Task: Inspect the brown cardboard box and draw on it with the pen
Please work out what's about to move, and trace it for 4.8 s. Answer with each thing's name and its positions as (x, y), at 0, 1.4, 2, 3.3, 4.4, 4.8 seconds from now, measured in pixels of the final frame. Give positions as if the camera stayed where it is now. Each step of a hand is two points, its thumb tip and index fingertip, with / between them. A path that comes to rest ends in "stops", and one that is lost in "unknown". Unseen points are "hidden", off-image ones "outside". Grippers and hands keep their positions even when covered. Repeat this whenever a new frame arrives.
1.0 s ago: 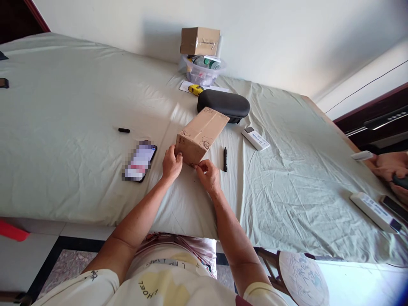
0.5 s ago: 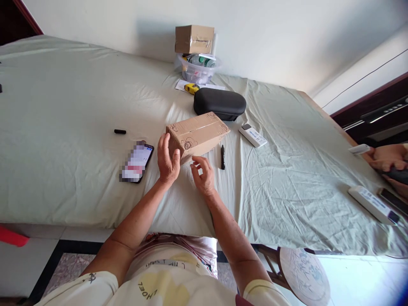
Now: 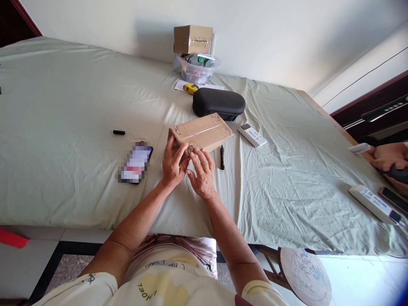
brown cardboard box with doodles: (200, 136) (194, 136) (201, 134) (201, 122) (195, 135) (194, 137)
left hand: (189, 156)/(186, 144) (170, 149)/(169, 134) (176, 150)/(172, 137) (175, 146)/(170, 142) (189, 159)/(195, 152) (185, 157)/(192, 151)
right hand: (186, 168)/(188, 153) (210, 160)/(215, 149) (217, 155)/(232, 144) (202, 160)/(204, 156) (202, 161)/(196, 153) (209, 159)/(206, 152)

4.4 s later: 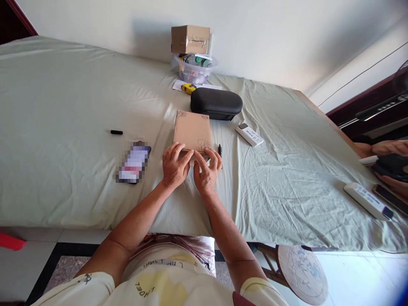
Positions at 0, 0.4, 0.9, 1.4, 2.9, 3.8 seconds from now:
black marker pen: (220, 153) (220, 153) (220, 153) (220, 153) (212, 165) (192, 167)
left hand: (187, 158)/(192, 151) (183, 157)/(190, 150) (177, 150)/(176, 143) (179, 150)/(178, 142) (180, 152)/(175, 139) (179, 153)/(175, 140)
right hand: (200, 161)/(194, 152) (207, 158)/(203, 152) (207, 157)/(205, 153) (207, 155)/(212, 152) (214, 164)/(217, 160) (186, 168)/(183, 162)

